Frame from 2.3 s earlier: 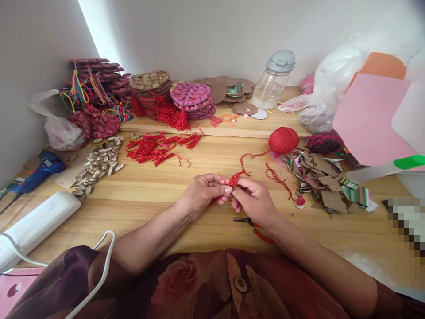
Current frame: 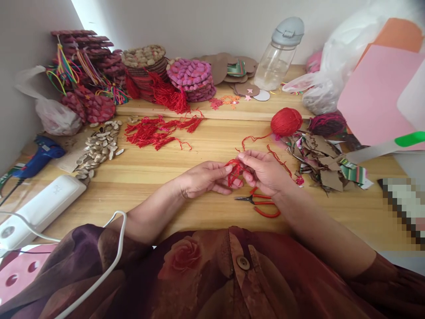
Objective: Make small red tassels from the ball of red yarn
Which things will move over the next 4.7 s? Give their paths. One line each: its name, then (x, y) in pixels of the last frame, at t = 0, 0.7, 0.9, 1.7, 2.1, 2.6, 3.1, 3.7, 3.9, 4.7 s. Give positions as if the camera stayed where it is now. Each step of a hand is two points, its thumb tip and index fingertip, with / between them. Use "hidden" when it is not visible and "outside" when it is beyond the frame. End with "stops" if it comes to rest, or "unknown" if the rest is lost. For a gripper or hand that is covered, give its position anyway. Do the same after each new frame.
left hand: (235, 166)/(243, 176) (235, 168)/(244, 182) (235, 167)/(242, 183) (234, 169)/(238, 186) (236, 169)/(234, 183) (232, 169)/(229, 182) (233, 178)/(228, 181) (234, 173)/(236, 161) (234, 146)/(243, 145) (244, 158)/(241, 167)
right hand: (237, 155)/(242, 162) (235, 152)/(240, 160) (236, 151)/(240, 159) (236, 151)/(240, 158) (236, 152)/(239, 160) (241, 151)/(243, 156) (243, 153)/(241, 156) (247, 156)/(242, 158) (244, 160)/(238, 162) (242, 154)/(244, 159)

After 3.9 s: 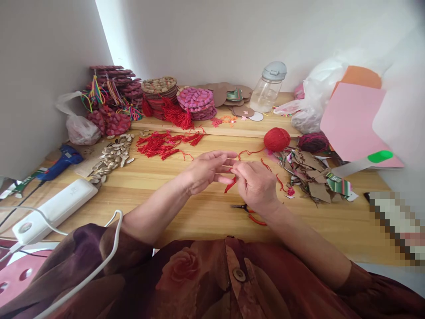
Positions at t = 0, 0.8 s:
left hand: (228, 157)/(237, 157) (238, 168)/(236, 176)

